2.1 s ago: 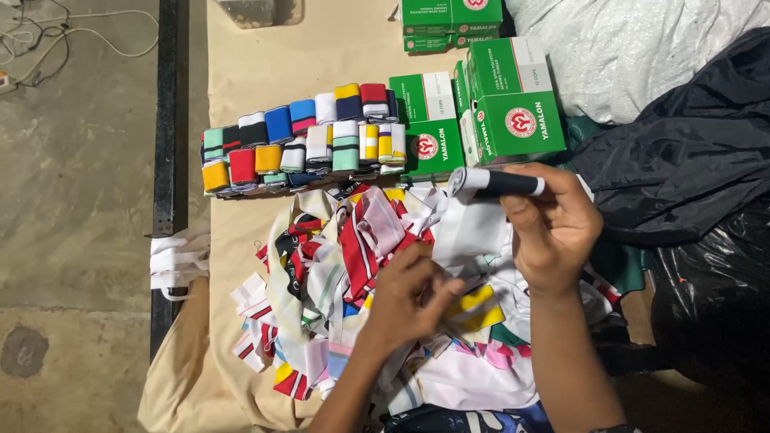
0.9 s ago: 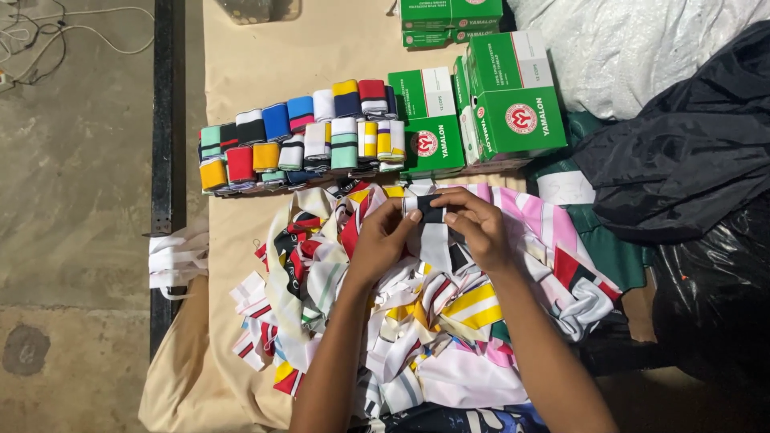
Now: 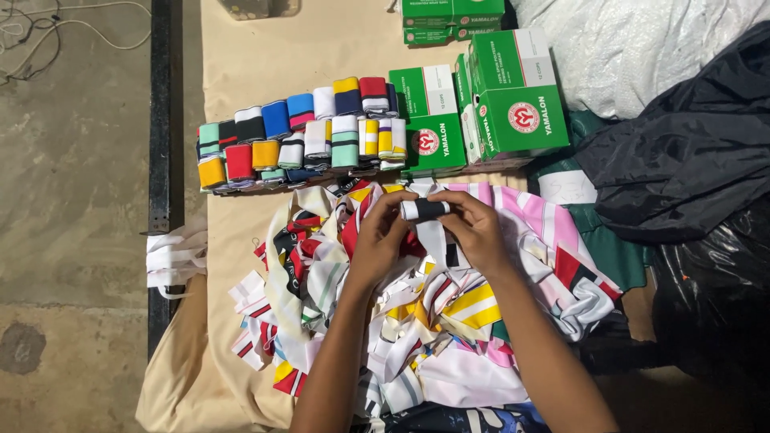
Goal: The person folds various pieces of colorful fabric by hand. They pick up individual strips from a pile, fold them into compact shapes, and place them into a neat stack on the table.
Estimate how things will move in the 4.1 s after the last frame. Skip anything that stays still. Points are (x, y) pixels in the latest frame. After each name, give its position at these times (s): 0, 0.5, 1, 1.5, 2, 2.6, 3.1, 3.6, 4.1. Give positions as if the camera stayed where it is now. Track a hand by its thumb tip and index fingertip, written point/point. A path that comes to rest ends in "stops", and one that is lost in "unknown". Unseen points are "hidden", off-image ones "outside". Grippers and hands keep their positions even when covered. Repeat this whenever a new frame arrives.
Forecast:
right hand: (441, 213)/(431, 197) (441, 210)/(440, 178) (436, 215)/(430, 203) (445, 217)/(432, 205) (439, 212)/(435, 186) (441, 211)/(435, 197) (445, 219)/(432, 203) (432, 216)/(427, 202) (443, 224)/(424, 212)

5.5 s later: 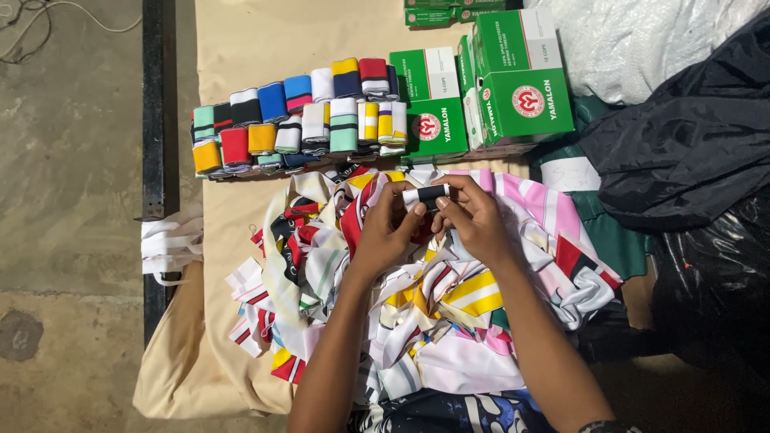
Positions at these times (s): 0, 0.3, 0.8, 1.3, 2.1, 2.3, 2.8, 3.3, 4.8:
black and white fabric strip: (427, 197) (426, 194) (436, 203) (430, 200) (355, 181) (274, 141) (286, 126) stops
red and pale pink fabric strip: hidden hidden hidden hidden (384, 212) (384, 212) (384, 212) (384, 212) (427, 200)
left hand: (418, 207)/(415, 193) (419, 207)/(417, 193) (429, 213)/(428, 204) (421, 204)/(424, 203) (361, 197)/(363, 186) (271, 152)/(267, 136) (285, 142)/(286, 123) (299, 136)/(284, 103) (402, 199)/(407, 193)
right hand: (442, 199)/(435, 184) (444, 197)/(439, 185) (450, 189)/(439, 174) (438, 195)/(443, 165) (447, 194)/(436, 182) (438, 199)/(430, 184) (428, 204)/(419, 194) (425, 207)/(416, 195) (467, 181)/(456, 181)

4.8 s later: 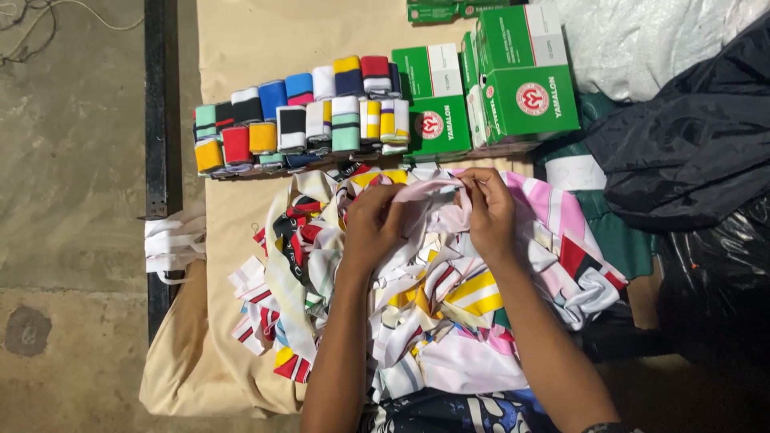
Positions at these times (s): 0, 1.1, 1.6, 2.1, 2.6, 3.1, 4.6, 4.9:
red and pale pink fabric strip: (430, 198) (379, 208) (367, 234) (439, 234) (436, 226) (429, 218) (426, 206) (426, 205)
left hand: (404, 197)/(409, 191) (308, 204)/(335, 204) (345, 214)/(341, 202) (405, 249)/(429, 237) (431, 228)/(427, 220) (424, 220)/(426, 211) (420, 217)/(412, 182) (425, 211)/(419, 211)
right hand: (470, 179)/(459, 178) (468, 187)/(443, 181) (443, 230)/(412, 236) (472, 203)/(465, 218) (442, 226)/(451, 217) (452, 194)/(444, 191) (439, 206)/(437, 200) (442, 202)/(436, 198)

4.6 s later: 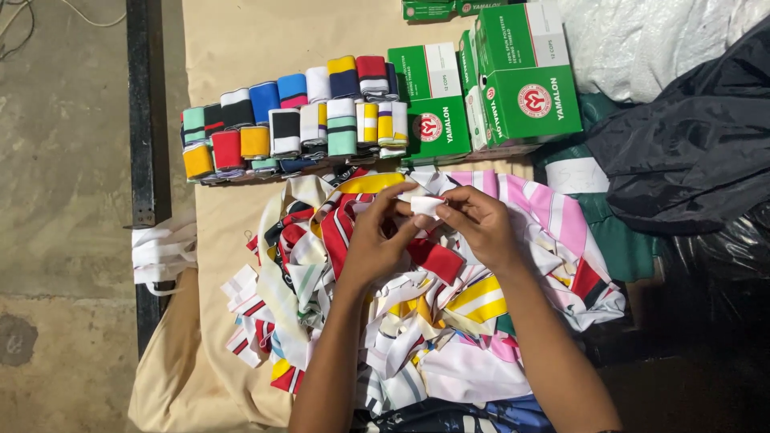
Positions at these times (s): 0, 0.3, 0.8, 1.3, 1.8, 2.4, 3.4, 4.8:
red and pale pink fabric strip: (427, 210) (427, 210) (430, 206) (426, 205) (430, 221) (429, 220) (430, 211) (449, 204)
left hand: (421, 222)/(412, 186) (426, 216)/(420, 216) (423, 214)/(418, 209) (426, 218)/(417, 217) (418, 218)/(418, 209) (417, 210)/(421, 207) (422, 216)/(422, 206) (439, 237)/(432, 230)
right hand: (439, 210)/(437, 203) (443, 206)/(436, 202) (446, 203)/(438, 196) (439, 212)/(435, 198) (444, 210)/(433, 206) (451, 220)/(435, 223) (437, 216)/(436, 201) (450, 211)/(455, 203)

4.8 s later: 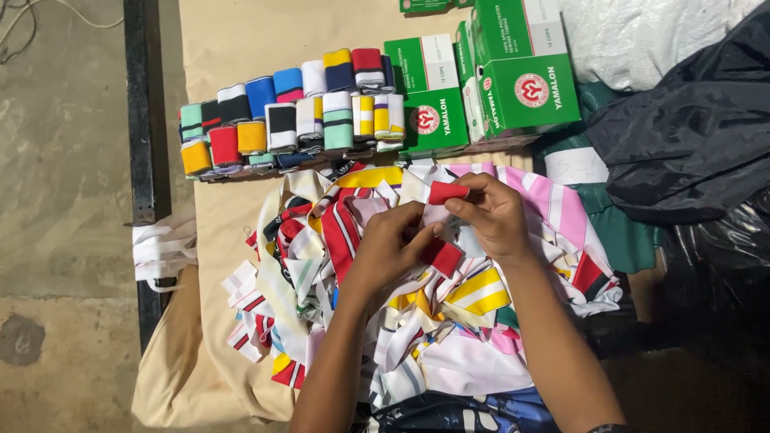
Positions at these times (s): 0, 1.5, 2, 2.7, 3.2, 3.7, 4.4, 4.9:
red and pale pink fabric strip: (448, 195) (430, 207) (427, 201) (427, 197) (432, 210) (423, 206) (413, 198) (424, 199)
left hand: (438, 228)/(431, 221) (414, 205)/(417, 191) (419, 202)/(418, 194) (426, 206)/(421, 200) (416, 206)/(421, 197) (426, 212)/(422, 200) (416, 200)/(416, 191) (411, 203)/(412, 185)
right hand: (449, 202)/(454, 194) (441, 201)/(437, 195) (444, 200)/(441, 177) (441, 200)/(434, 191) (441, 205)/(438, 196) (437, 204)/(434, 197) (429, 207)/(423, 190) (438, 203)/(433, 195)

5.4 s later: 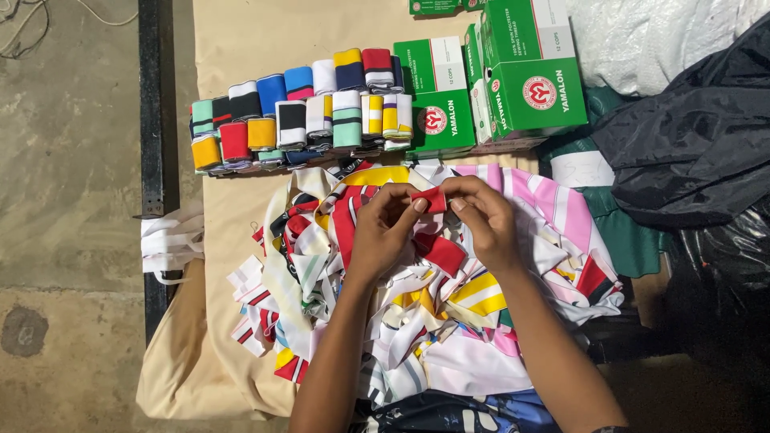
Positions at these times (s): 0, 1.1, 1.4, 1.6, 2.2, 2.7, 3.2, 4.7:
left hand: (424, 202)/(421, 195) (407, 199)/(416, 185) (423, 206)/(423, 198) (420, 205)/(419, 194) (411, 203)/(430, 208) (424, 204)/(421, 196) (417, 207)/(421, 190) (426, 206)/(427, 202)
right hand: (458, 199)/(444, 188) (446, 207)/(440, 206) (456, 208)/(441, 194) (441, 212)/(437, 198) (449, 207)/(445, 199) (443, 202)/(437, 193) (446, 208)/(440, 195) (446, 205)/(443, 192)

